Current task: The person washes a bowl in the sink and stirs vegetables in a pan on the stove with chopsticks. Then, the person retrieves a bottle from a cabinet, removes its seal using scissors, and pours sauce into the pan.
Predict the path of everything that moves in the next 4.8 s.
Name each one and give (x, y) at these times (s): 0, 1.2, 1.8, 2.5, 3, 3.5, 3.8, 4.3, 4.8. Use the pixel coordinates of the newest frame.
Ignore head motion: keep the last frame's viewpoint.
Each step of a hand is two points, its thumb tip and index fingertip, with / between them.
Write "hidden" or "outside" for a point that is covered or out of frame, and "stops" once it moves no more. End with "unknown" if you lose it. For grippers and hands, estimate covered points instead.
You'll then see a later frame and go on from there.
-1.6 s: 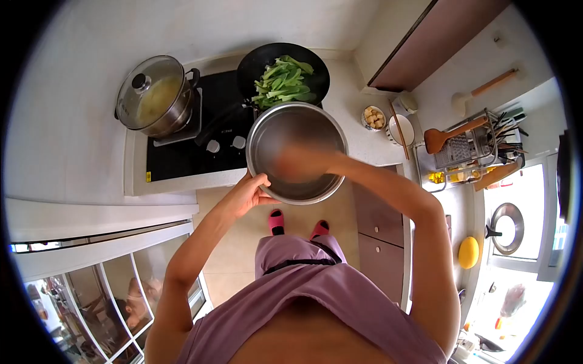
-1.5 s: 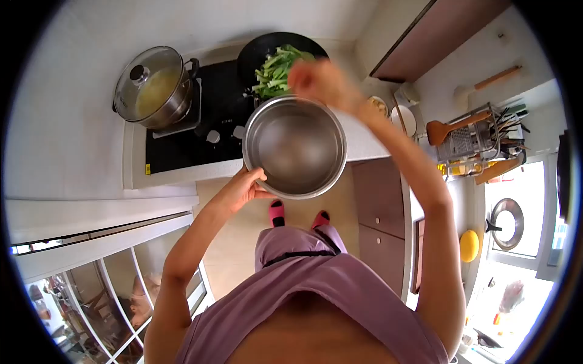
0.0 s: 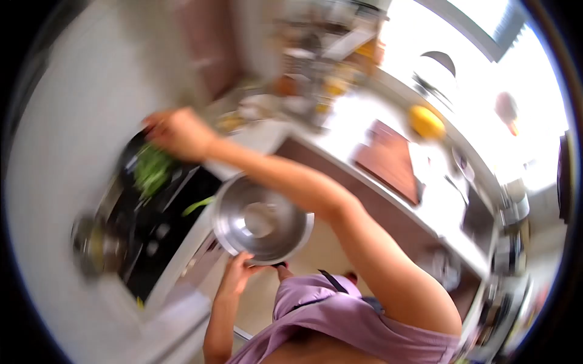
large stainless steel bowl: (262, 219) (507, 204) (478, 222) (485, 226) (481, 218) (495, 204) (507, 202) (520, 210) (506, 217)
left hand: (250, 254)/(258, 248) (497, 211)/(505, 196) (478, 228)/(470, 222) (480, 226)/(478, 229) (478, 223)/(476, 207) (486, 215)/(496, 203) (500, 209)/(509, 201) (511, 207)/(517, 195) (494, 211)/(502, 203)
right hand: (160, 142)/(152, 127) (497, 259)/(496, 257) (500, 211)/(497, 212) (502, 215)/(500, 214) (502, 210)/(499, 210) (478, 235)/(478, 232) (489, 232)/(492, 227) (521, 221)/(529, 216) (510, 227)/(517, 221)

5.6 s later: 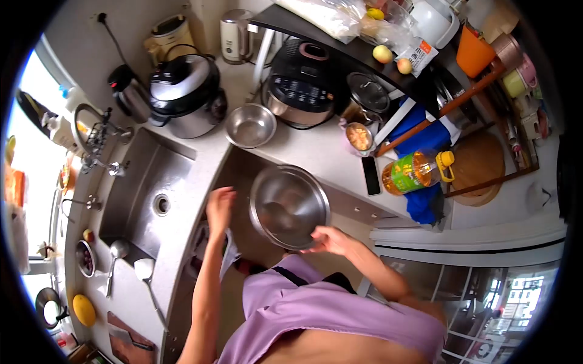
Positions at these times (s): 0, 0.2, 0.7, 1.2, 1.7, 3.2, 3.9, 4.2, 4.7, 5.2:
large stainless steel bowl: (289, 207) (345, 218) (310, 215) (277, 174) (275, 167) hidden hidden hidden hidden hidden
brown cabinet door: (244, 168) (262, 167) (248, 186) (226, 182) (228, 176) hidden hidden hidden hidden hidden
left hand: (226, 195)/(226, 190) (282, 167)/(285, 168) (256, 192)/(251, 193) (230, 198)/(222, 196) (233, 199)/(226, 196) outside outside outside outside unknown
right hand: (311, 231)/(308, 237) (363, 240)/(357, 245) (334, 225)/(332, 233) (283, 181)/(278, 185) (289, 169)/(285, 174) outside outside outside unknown

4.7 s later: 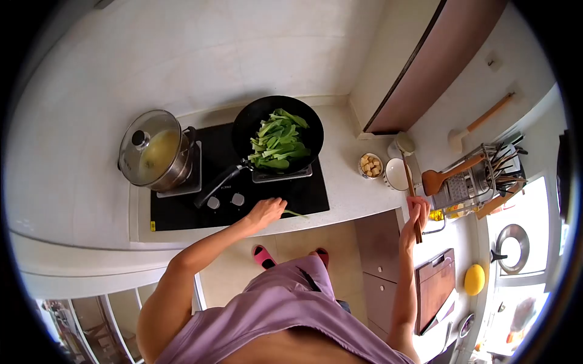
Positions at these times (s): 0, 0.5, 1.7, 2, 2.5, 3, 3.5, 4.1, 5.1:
pair of wooden chopsticks: (412, 196) (308, 118) (299, 118) (298, 130) (275, 138) (307, 129) (295, 119) (302, 144) (301, 129)
left hand: (276, 210)/(277, 207) (236, 172)/(230, 156) (219, 190)/(214, 179) stops
right hand: (416, 202)/(409, 200) (310, 117)/(307, 115) (297, 120)/(296, 120) (295, 133)/(293, 134) (286, 150)/(281, 148) (306, 131)/(303, 132) (290, 119)/(288, 119) (308, 147)/(305, 146) (297, 130)/(295, 130)

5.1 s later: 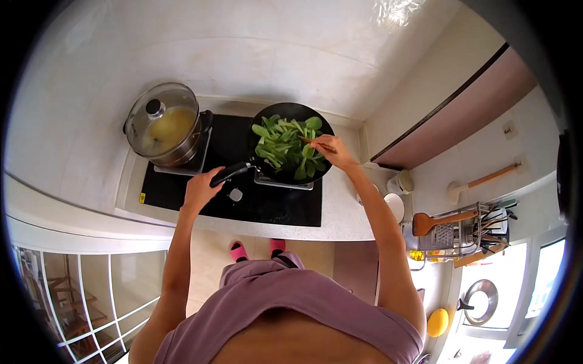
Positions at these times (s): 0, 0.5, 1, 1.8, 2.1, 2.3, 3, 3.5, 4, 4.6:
pair of wooden chopsticks: (318, 145) (284, 137) (320, 148) (299, 150) (325, 129) (318, 142) (325, 138) (309, 139) (325, 150) (324, 133)
right hand: (314, 145)/(312, 145) (281, 140)/(279, 137) (319, 145)/(316, 144) (307, 161)/(302, 158) (322, 129)/(320, 126) (315, 145)/(314, 145) (320, 138)/(319, 140) (307, 139)/(304, 137) (325, 154)/(319, 152) (325, 138)/(320, 134)

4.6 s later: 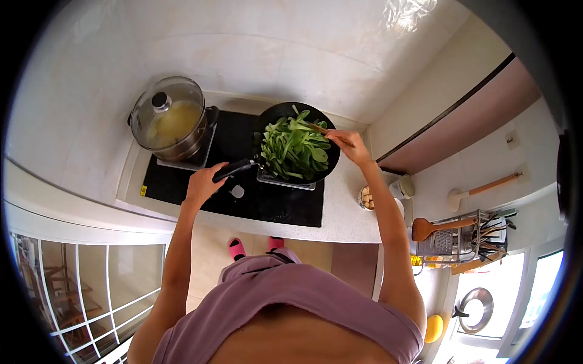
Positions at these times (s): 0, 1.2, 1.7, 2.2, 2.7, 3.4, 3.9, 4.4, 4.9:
pair of wooden chopsticks: (329, 134) (320, 154) (318, 151) (291, 174) (333, 141) (325, 136) (338, 151) (347, 163) (436, 310)
left hand: (225, 179)/(226, 163) (225, 178)/(226, 162) (226, 177)/(226, 162) (226, 178)/(226, 161) (227, 178)/(227, 162) (226, 177)/(226, 162) (219, 182)/(218, 162) (189, 208)/(190, 199) (357, 308)/(357, 305)
right hand: (330, 139)/(325, 135) (318, 156)/(314, 155) (317, 150)/(315, 148) (294, 181)/(290, 179) (330, 143)/(328, 142) (315, 135)/(314, 135) (335, 143)/(330, 145) (346, 154)/(341, 156) (441, 326)/(432, 318)

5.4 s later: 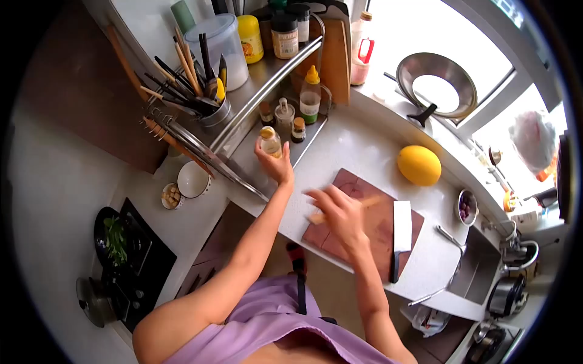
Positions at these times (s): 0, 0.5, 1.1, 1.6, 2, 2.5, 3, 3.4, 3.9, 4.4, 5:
pair of wooden chopsticks: (346, 209) (342, 170) (337, 142) (321, 217) (177, 281) (151, 284) (157, 269) (159, 268) (162, 269) stops
oil bottle with yellow cap: (270, 144) (258, 151) (267, 164) stops
small seasoning bottle with orange top: (298, 130) (298, 130) (299, 137) (276, 224) (174, 292) (91, 264) (89, 255) (90, 252) (89, 250) (88, 245) (83, 246)
left hand: (287, 142)/(258, 139) (273, 154)/(253, 147) (319, 173)/(287, 170) (292, 233)/(280, 218) (181, 301)/(172, 286) (97, 269)/(89, 260) (94, 258)/(87, 251) (94, 256)/(86, 247) (93, 254)/(86, 245) (92, 250)/(85, 240) (87, 250)/(79, 241)
right hand: (313, 203)/(309, 192) (245, 132)/(259, 123) (303, 126)/(308, 123) (273, 230)/(279, 216) (179, 290)/(160, 296) (155, 280)/(136, 276) (163, 268)/(144, 260) (160, 265)/(147, 256) (164, 266)/(150, 258) unknown

